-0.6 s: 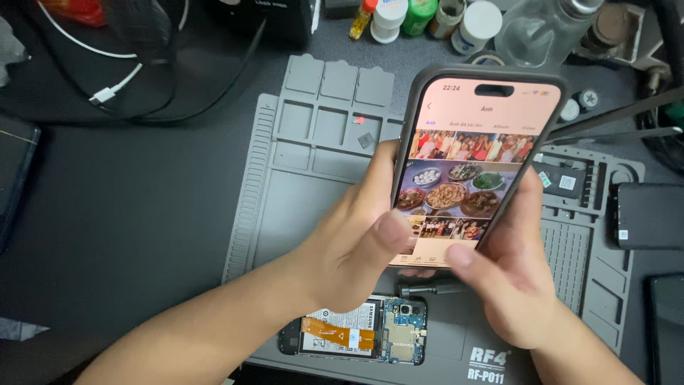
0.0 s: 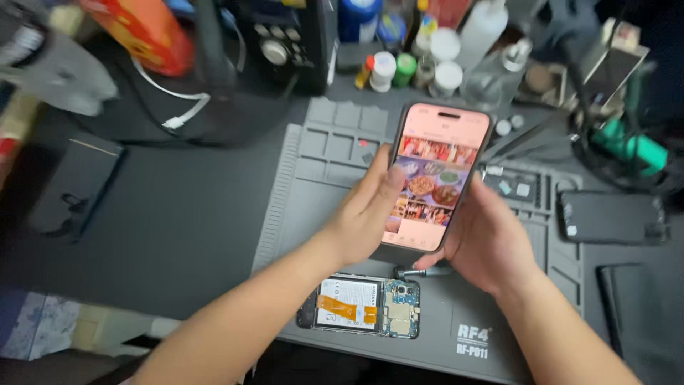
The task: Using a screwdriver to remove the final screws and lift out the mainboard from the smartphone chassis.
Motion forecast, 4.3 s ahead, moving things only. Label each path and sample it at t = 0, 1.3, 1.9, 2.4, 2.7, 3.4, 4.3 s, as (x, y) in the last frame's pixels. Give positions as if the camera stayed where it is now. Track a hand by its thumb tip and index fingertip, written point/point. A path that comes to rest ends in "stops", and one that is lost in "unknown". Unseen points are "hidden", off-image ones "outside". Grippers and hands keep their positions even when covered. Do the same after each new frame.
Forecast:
smartphone in a grey case: (433, 179) (229, 215) (221, 219) stops
grey precision screwdriver: (424, 272) (494, 274) (462, 257) (448, 327) (444, 326) (493, 327) (505, 325)
left hand: (398, 171)/(410, 149) (214, 194)/(195, 205) (298, 238)/(272, 224) (391, 325)/(375, 308) (389, 318)/(374, 319) (392, 314)/(380, 320) (352, 261)/(356, 237)
right hand: (471, 185)/(420, 175) (470, 279)/(480, 270) (444, 259)/(447, 251) (442, 335)/(441, 321) (438, 333)/(436, 319) (492, 333)/(486, 325) (508, 332)/(485, 319)

